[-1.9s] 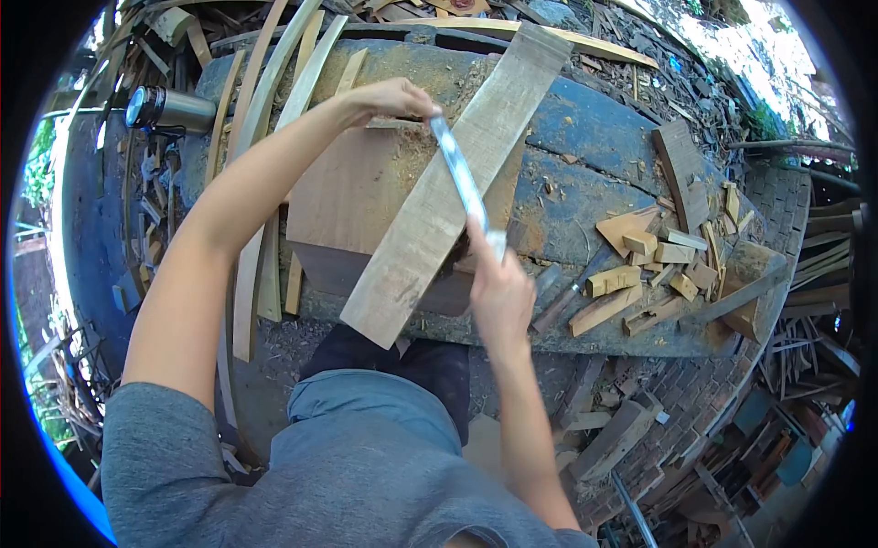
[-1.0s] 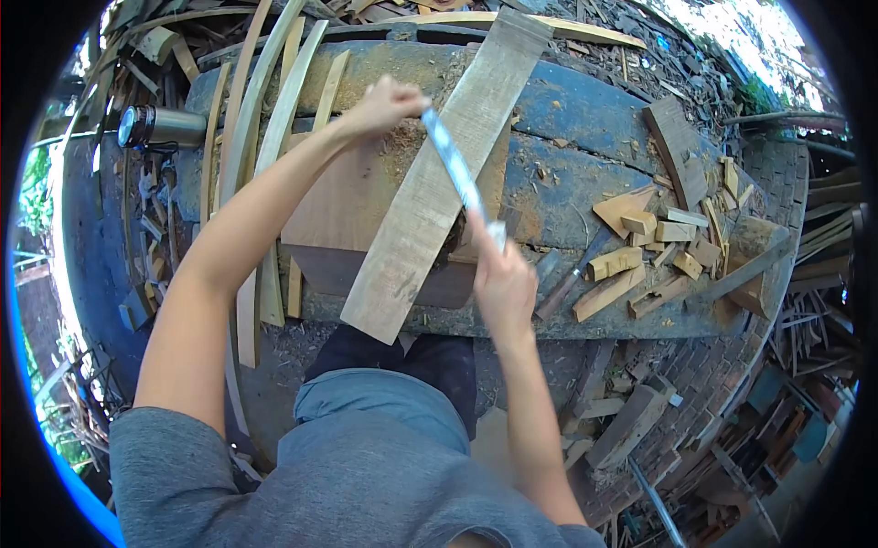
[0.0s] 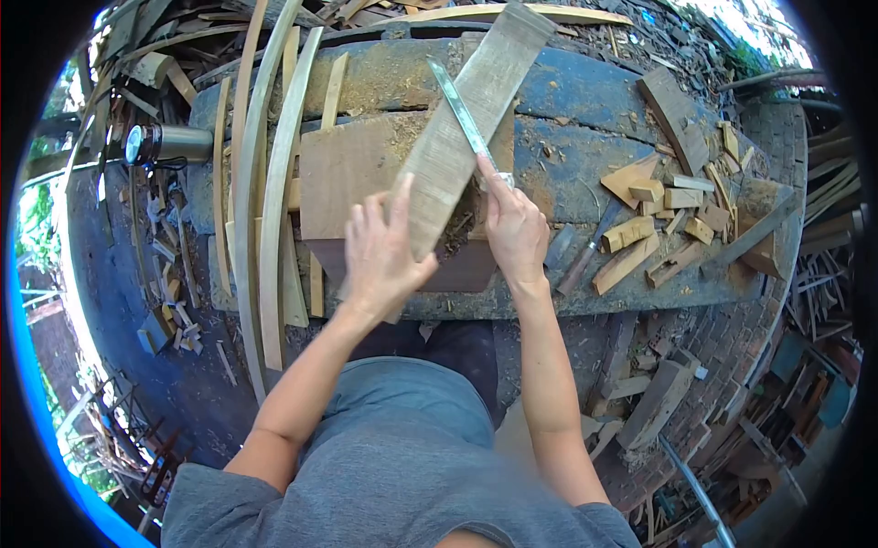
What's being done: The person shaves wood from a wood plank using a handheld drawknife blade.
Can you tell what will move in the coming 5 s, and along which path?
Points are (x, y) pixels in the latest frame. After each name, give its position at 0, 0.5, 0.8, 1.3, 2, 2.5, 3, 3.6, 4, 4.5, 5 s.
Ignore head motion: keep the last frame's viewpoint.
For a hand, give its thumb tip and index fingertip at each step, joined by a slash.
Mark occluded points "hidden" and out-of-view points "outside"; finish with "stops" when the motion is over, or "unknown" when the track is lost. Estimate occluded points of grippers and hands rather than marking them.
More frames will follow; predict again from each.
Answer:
long steel blade with wrapped handle: (466, 123) (456, 149) (444, 202) (439, 203) (456, 140) (450, 141) (443, 197) (444, 176) (443, 200) (435, 192) (419, 211)
wide curved wood plank: (446, 153) (427, 166) stops
left hand: (424, 255)/(400, 168) (382, 159)/(373, 124) (435, 124)/(415, 123) (402, 143)/(384, 140) (419, 90)/(408, 97) (391, 90)/(403, 62) (379, 168)/(416, 141) (396, 168)/(420, 138) (386, 187)/(416, 161) (384, 181)/(408, 156) (373, 190)/(393, 165)
right hand: (492, 188)/(486, 149) (481, 221)/(470, 180) (475, 272)/(456, 229) (468, 284)/(452, 239) (486, 201)/(466, 161) (481, 210)/(465, 170) (476, 270)/(457, 227) (481, 248)/(461, 207) (480, 268)/(458, 226) (476, 261)/(453, 219) (462, 274)/(436, 238)

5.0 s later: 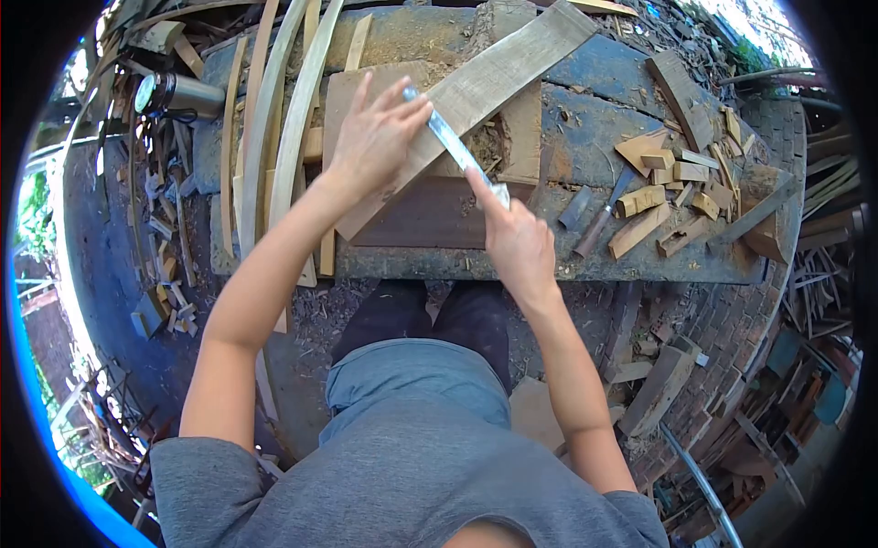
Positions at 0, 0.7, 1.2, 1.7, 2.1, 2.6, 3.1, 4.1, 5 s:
long steel blade with wrapped handle: (454, 145) (434, 180) (438, 181) (442, 171) (451, 167) (465, 152) (482, 139) (496, 108) (499, 111)
left hand: (405, 124)/(427, 103) (381, 176)/(408, 147) (390, 177)/(415, 152) (386, 164)/(420, 140) (402, 161)/(434, 136) (407, 139)/(451, 123) (426, 123)/(468, 108) (439, 86)/(476, 79) (444, 84)/(479, 80)
right hand: (496, 210)/(473, 169) (476, 250)/(453, 208) (480, 257)/(457, 215) (480, 245)/(461, 203) (483, 244)/(465, 202) (495, 230)/(481, 186) (504, 216)/(494, 173) (522, 168)/(513, 131) (523, 173)/(515, 132)

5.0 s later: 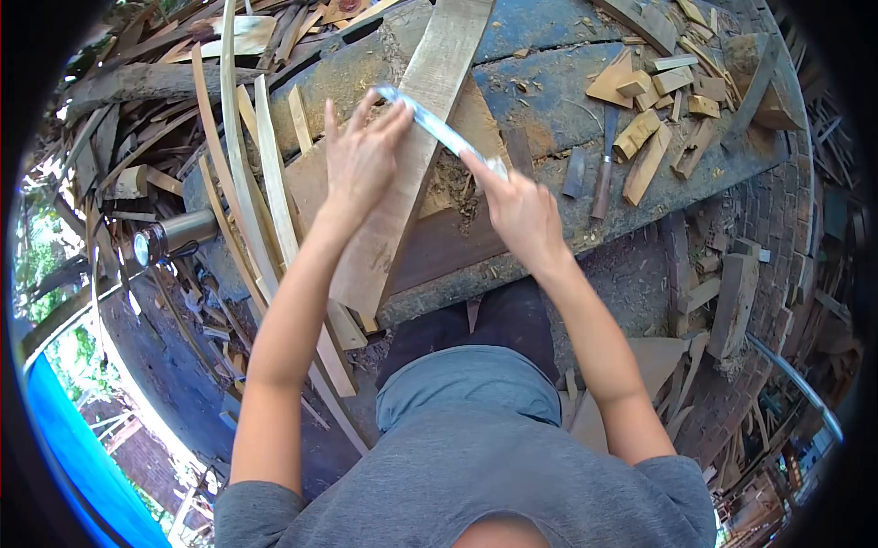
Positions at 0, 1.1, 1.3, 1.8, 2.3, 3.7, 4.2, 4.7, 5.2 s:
long steel blade with wrapped handle: (442, 132) (438, 79) (458, 120) (449, 124) (436, 170) (424, 210) (414, 197) (417, 177) (413, 156)
left hand: (380, 132)/(410, 109) (380, 88)/(406, 63) (398, 118)/(428, 97) (388, 127)/(419, 102) (378, 175)/(407, 148) (406, 222)/(388, 189) (390, 211)/(377, 175) (393, 194)/(382, 157) (392, 164)/(378, 134)
right hand: (493, 181)/(465, 148) (490, 123)/(463, 90) (507, 172)/(481, 139) (495, 175)/(471, 144) (488, 225)/(461, 193) (480, 260)/(451, 233) (470, 241)/(439, 213) (472, 222)/(443, 194) (466, 201)/(435, 171)

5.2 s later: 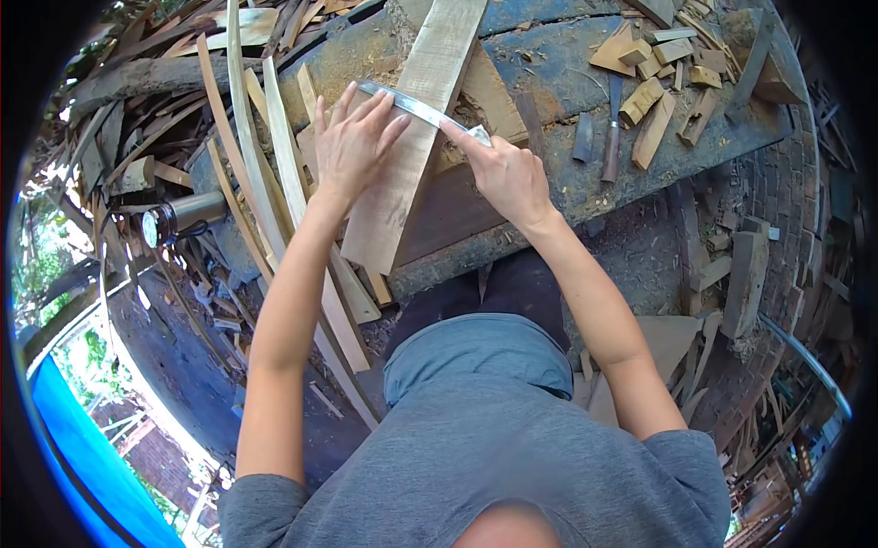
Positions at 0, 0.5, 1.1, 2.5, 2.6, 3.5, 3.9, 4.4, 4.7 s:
long steel blade with wrapped handle: (425, 112) (427, 104) (439, 148) (428, 175) (432, 178) (437, 160) (442, 129) (448, 120) (443, 101)
left hand: (405, 122)/(390, 95) (413, 114)/(393, 87) (430, 159)/(405, 125) (415, 195)/(397, 155) (419, 201)/(399, 159) (428, 186)/(409, 143) (438, 156)/(416, 113) (446, 145)/(419, 103) (442, 122)/(410, 82)
right hand: (479, 154)/(448, 124) (480, 149)/(452, 122) (491, 198)/(463, 169) (483, 223)/(457, 195) (485, 221)/(459, 193) (492, 211)/(465, 177) (493, 172)/(467, 141) (499, 164)/(473, 136) (495, 140)/(469, 111)

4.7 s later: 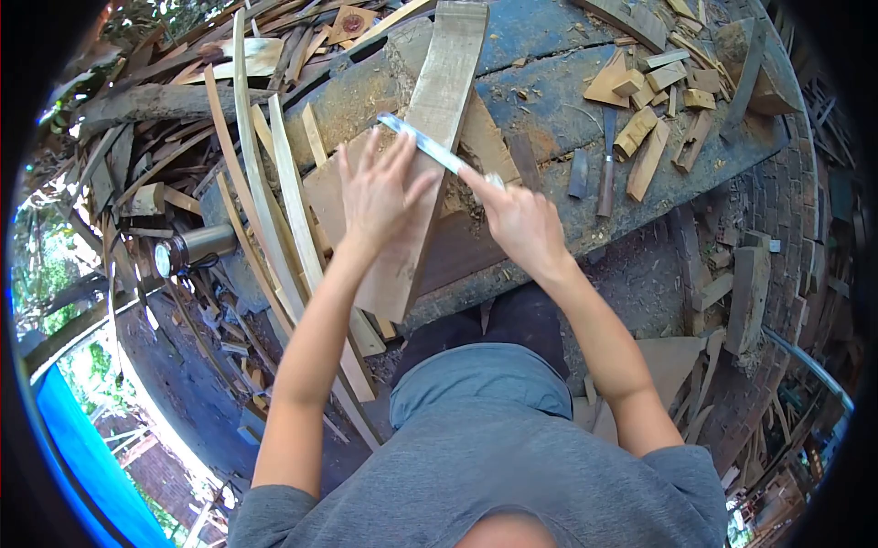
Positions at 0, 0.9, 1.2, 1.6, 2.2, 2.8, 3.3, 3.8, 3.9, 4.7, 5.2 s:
long steel blade with wrapped handle: (439, 152) (445, 128) (440, 104) (445, 95) (453, 93) (478, 114) (476, 104) (472, 89) (465, 68) (472, 82) (479, 165)
left hand: (438, 173)/(409, 131) (441, 151)/(414, 112) (437, 123)/(411, 91) unknown
right hand: (488, 189)/(464, 162) (494, 166)/(471, 140) (484, 144)/(463, 118) (493, 132)/(471, 108) (501, 128)/(481, 103) (517, 159)/(500, 129) (515, 156)/(500, 122) (513, 141)/(495, 106) (504, 116)/(486, 83) (514, 131)/(491, 98) (523, 230)/(500, 194)

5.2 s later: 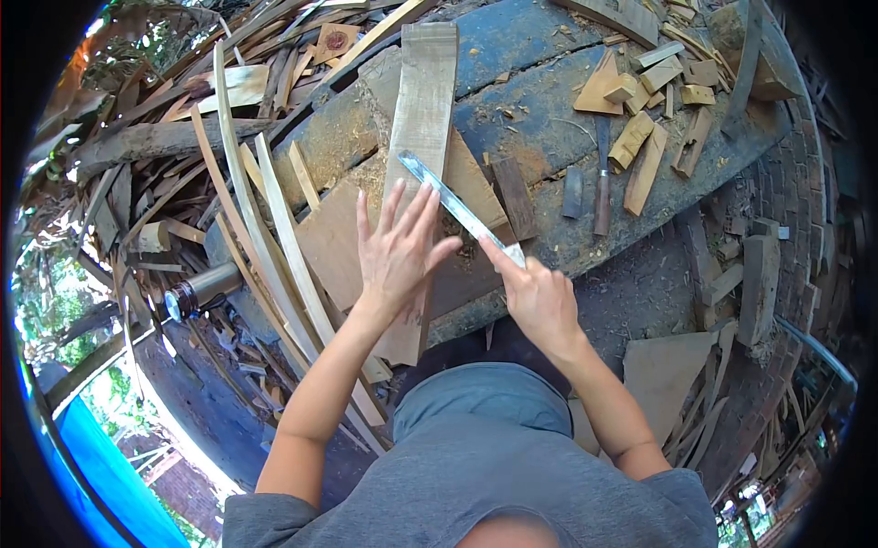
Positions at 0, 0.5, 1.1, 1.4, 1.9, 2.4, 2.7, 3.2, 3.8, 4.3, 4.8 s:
long steel blade with wrapped handle: (460, 210) (459, 257) (448, 272) (433, 242) (422, 252) (425, 228) (446, 249) (450, 224) (448, 183) (455, 174) (458, 170)
wide curved wood plank: (416, 189) (416, 189) (416, 189) (416, 189) (426, 212) stops
left hand: (458, 237)/(435, 190) (452, 281)/(430, 232) (430, 277)/(400, 236) (411, 243)/(380, 207) (404, 259)/(374, 222) (410, 239)/(378, 197) (432, 254)/(400, 206) (441, 233)/(409, 187) (436, 182)/(403, 142) (442, 176)/(409, 135) (444, 168)/(410, 126)
right hand: (508, 273)/(483, 239) (513, 308)/(485, 278) (514, 325)/(478, 296) (492, 287)/(457, 261) (475, 292)/(447, 268) (481, 270)/(454, 245) (494, 296)/(473, 271) (499, 274)/(478, 245) (496, 239)/(474, 206) (502, 226)/(478, 192) (501, 224)/(482, 187)

